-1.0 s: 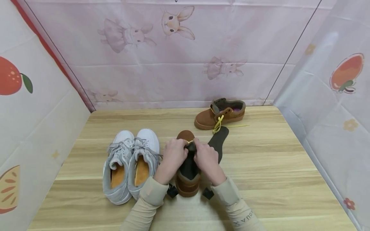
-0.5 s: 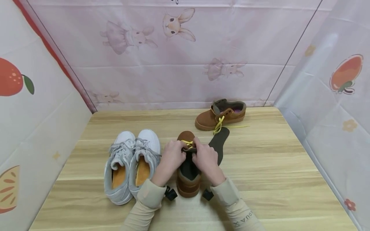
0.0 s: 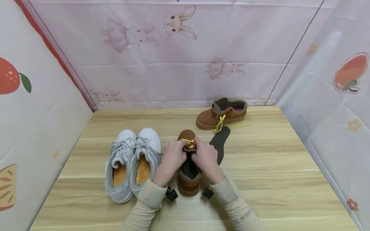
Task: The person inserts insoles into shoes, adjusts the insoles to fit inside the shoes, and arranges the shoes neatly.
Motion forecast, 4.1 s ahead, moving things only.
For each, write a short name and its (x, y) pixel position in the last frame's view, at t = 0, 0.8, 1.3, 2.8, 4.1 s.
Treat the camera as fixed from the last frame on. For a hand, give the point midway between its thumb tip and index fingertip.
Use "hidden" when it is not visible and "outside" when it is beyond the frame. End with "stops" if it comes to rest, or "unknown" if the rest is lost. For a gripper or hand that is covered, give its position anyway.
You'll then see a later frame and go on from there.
brown shoe with yellow laces: (188, 164) (189, 164) (189, 164) (179, 162) (176, 163)
left hand: (183, 149) (182, 151) (180, 145) (166, 148) (190, 153)
right hand: (193, 150) (194, 152) (195, 148) (185, 143) (199, 128)

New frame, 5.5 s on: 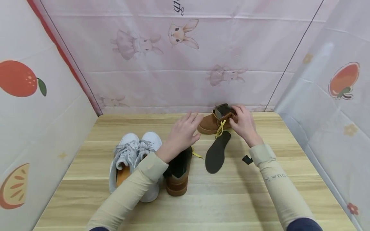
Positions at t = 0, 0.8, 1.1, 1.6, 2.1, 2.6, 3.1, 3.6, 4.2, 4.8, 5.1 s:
brown shoe with yellow laces: (223, 119) (222, 119) (223, 119) (220, 121) (218, 125) (214, 133) (210, 138) (208, 139) (208, 142) (210, 148) (211, 160)
dark olive insole: (217, 152) (217, 152) (217, 152) (217, 152) (217, 152) (217, 152) (217, 152) (217, 152) (217, 152) (226, 142) (229, 138)
left hand: (199, 124) (200, 135) (201, 133) (206, 126) (205, 129) (205, 131) (202, 132) (200, 132) (196, 135) (195, 145) (194, 158)
right hand: (229, 113) (231, 118) (232, 119) (225, 120) (217, 122) (204, 131) (200, 127) (197, 130) (212, 128) (220, 139) (222, 140)

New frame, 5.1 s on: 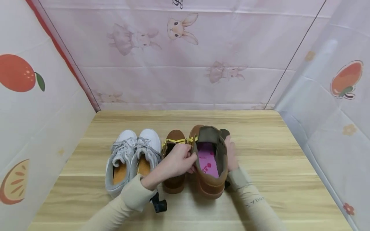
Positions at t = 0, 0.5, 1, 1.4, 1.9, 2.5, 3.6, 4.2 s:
brown shoe with yellow laces: (208, 160) (210, 167) (210, 166) stops
dark olive insole: (225, 137) (234, 153) (249, 160) (250, 161) (245, 161) (242, 161) (249, 155) (245, 145)
left hand: (191, 157) (194, 167) (196, 163) (197, 159) (198, 158) (200, 141) (199, 147) (199, 146)
right hand: (221, 139) (226, 145) (238, 152) (239, 153) (238, 151) (241, 153) (254, 153) (248, 142)

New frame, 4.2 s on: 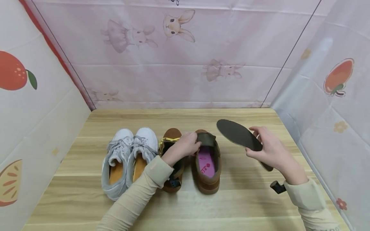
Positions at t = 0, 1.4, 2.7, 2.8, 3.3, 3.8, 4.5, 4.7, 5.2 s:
dark olive insole: (244, 140) (224, 172) (212, 181) (212, 181) (210, 178) (210, 174) (208, 170) (207, 167) (208, 167)
right hand: (246, 139) (215, 163) (205, 170) (205, 170) (204, 168) (203, 166) (202, 161) (201, 158) (200, 155)

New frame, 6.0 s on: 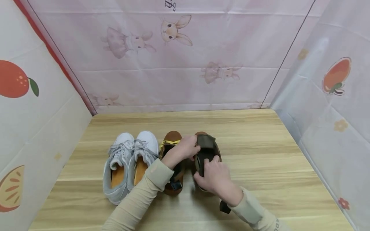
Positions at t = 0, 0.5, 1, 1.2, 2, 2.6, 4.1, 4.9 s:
right hand: (198, 169) (200, 162) (199, 157) (200, 159) (204, 166) (203, 169) (199, 163) (207, 151)

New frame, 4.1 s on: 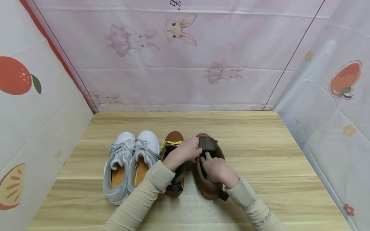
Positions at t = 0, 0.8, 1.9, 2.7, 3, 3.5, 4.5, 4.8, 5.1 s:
brown shoe with yellow laces: (209, 166) (210, 167) (210, 167) (209, 167) (209, 167) (207, 167) (203, 163) (200, 162) (200, 162)
dark olive insole: (206, 162) (210, 169) stops
left hand: (198, 147) (200, 144) (203, 154) (196, 161) (181, 164) (122, 167) (127, 172) (130, 173) (129, 168)
right hand: (201, 165) (209, 153) (213, 151) (214, 150) (216, 154) (205, 164) (188, 158) (184, 155) (181, 161)

